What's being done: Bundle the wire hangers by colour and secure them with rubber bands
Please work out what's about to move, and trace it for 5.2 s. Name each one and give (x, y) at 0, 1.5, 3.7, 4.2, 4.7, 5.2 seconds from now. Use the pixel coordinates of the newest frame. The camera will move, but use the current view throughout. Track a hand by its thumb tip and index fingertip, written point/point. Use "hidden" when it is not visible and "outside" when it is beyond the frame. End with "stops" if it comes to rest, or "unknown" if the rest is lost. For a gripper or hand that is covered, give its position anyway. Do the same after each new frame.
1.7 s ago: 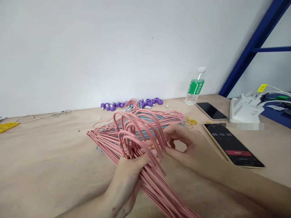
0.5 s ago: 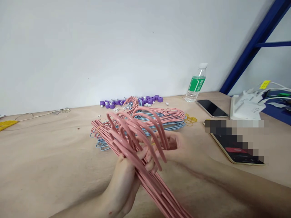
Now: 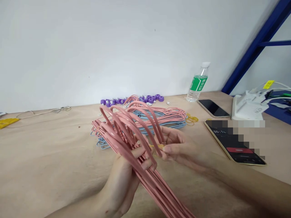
bundle of pink wire hangers: (136, 159) (86, 121) (152, 150) (155, 167) stops
yellow rubber band: (157, 147) hidden (214, 145) (217, 179) stops
yellow rubber band: hidden hidden hidden (194, 116) (195, 110) (199, 105)
left hand: (153, 148)/(146, 156) (89, 106)/(81, 96) (156, 145)/(152, 146) (165, 164)/(151, 165) (165, 163)/(150, 163) (166, 164)/(155, 162)
right hand: (161, 151)/(156, 138) (167, 136)/(142, 138) (207, 128)/(210, 129) (196, 117)/(198, 117) (193, 109)/(194, 108) (193, 103)/(197, 106)

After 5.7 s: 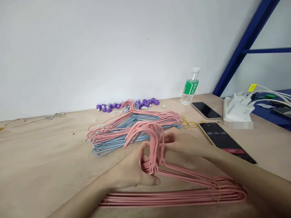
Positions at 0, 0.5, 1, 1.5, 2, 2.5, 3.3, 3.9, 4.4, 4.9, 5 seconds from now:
bundle of pink wire hangers: (157, 179) (160, 186) (160, 187) (161, 187) (159, 186) (161, 184) (158, 177) stops
yellow rubber band: (218, 191) (230, 206) (228, 206) (227, 204) (226, 203) (229, 200) (222, 192) (221, 192) (222, 194) (222, 193) (221, 191)
left hand: (158, 184)/(160, 153) (160, 198)/(170, 170) (161, 192)/(170, 160) (160, 186)/(169, 159) (159, 183)/(164, 168) (145, 174)/(160, 162) (142, 168)/(156, 164) (141, 169)/(156, 168) (145, 166)/(156, 165) (144, 166)/(156, 163) (145, 165)/(156, 161)
right hand: (153, 151)/(157, 153) (165, 136)/(176, 137) (152, 148)/(149, 149) (159, 158)/(161, 164) (159, 159)/(159, 162) (158, 162)/(148, 171) (161, 158)/(149, 171) (160, 158)/(152, 169) (157, 167)/(150, 172) (158, 159)/(152, 162) (159, 165)/(149, 165)

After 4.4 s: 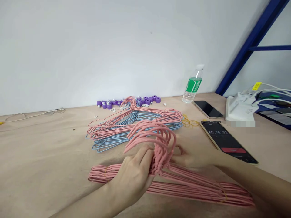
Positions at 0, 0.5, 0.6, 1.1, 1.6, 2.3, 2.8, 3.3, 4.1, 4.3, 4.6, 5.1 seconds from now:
bundle of pink wire hangers: (159, 174) (158, 173) (158, 173) (159, 173) (158, 174) (157, 174) (152, 168) (162, 172) (172, 179) (172, 174) (174, 175) (179, 172)
yellow rubber band: (224, 193) (224, 192) (223, 190) (225, 195) (225, 196) (222, 192) (207, 176) (215, 181) (244, 197) (242, 196) (249, 204) (262, 205)
yellow rubber band: hidden hidden hidden hidden hidden hidden (167, 132) (161, 125) (160, 146) (160, 152) (171, 164) (170, 169)
left hand: (145, 163)/(156, 162) (145, 163)/(157, 161) (145, 162)/(157, 159) (146, 161)/(157, 163) (147, 162)/(155, 162) (149, 161)/(154, 159) (146, 154)/(147, 154) (161, 177)/(155, 163) (144, 147)/(143, 161) (161, 179)/(159, 190) (194, 206)/(182, 208) (179, 214)/outside
right hand: (158, 164)/(150, 169) (159, 157)/(152, 160) (159, 162)/(150, 162) (157, 163)/(144, 161) (156, 159)/(149, 168) (164, 151)/(167, 159) (170, 144)/(148, 127) (152, 137)/(142, 120) (160, 134)/(151, 132) (160, 130)/(152, 120) (161, 131)/(151, 114) (168, 126)/(157, 115)

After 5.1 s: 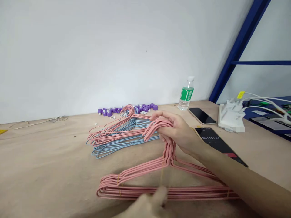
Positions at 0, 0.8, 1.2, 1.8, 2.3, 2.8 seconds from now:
bundle of pink wire hangers: (167, 171) (167, 175) (166, 177) (156, 181) (152, 174) (150, 175)
yellow rubber band: (228, 193) (233, 206) (226, 207) (221, 203) hidden hidden
yellow rubber band: (165, 173) (164, 155) (166, 161) (155, 156) (152, 158) (149, 164)
left hand: (173, 217)/outside (155, 146)/(154, 149) (126, 123)/(124, 125) (135, 173)/(138, 177) (129, 188)/(134, 183) (129, 191)/(131, 180)
right hand: (159, 131)/(150, 121) (158, 138)/(149, 125) (156, 135)/(148, 126) (148, 147)/(147, 124) (192, 176)/(171, 171) (178, 187)/(167, 178)

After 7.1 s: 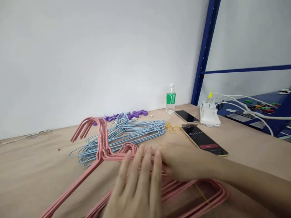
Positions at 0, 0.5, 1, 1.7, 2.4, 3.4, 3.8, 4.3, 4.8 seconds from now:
bundle of pink wire hangers: (107, 170) (112, 165) (108, 165) (106, 167) (99, 162) (94, 162) (91, 161) (88, 162) (89, 162)
yellow rubber band: hidden hidden (171, 126) hidden hidden (144, 154) (138, 149) (140, 137) (138, 139)
left hand: (141, 190)/(150, 152) (144, 188)/(146, 168) (138, 183)/(140, 159) (143, 184)/(142, 160) (134, 163)/(135, 157) (138, 159)/(140, 143) (129, 153)/(137, 130) (128, 150)/(134, 130) (128, 150)/(133, 130)
right hand: (156, 165)/(155, 174) (154, 167)/(156, 170) (173, 127)/(172, 129) (160, 145)/(161, 143) (166, 151)/(148, 134) (144, 163)/(140, 166) (147, 156)/(155, 154) (158, 135)/(156, 124) (147, 134)/(155, 115)

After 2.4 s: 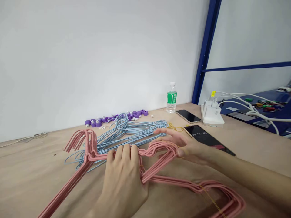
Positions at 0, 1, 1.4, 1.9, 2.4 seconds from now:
bundle of pink wire hangers: (98, 170) (92, 170) (89, 169) (85, 170) (86, 170)
yellow rubber band: hidden (148, 160) (141, 153) (142, 140) (141, 142)
left hand: (137, 169)/(138, 162) (141, 164)/(143, 146) (131, 158)/(139, 133) (130, 154)/(136, 132) (130, 155)/(135, 132)
right hand: (176, 158)/(151, 137) (148, 170)/(144, 172) (151, 161)/(161, 159) (162, 137)/(159, 125) (151, 137)/(157, 115)

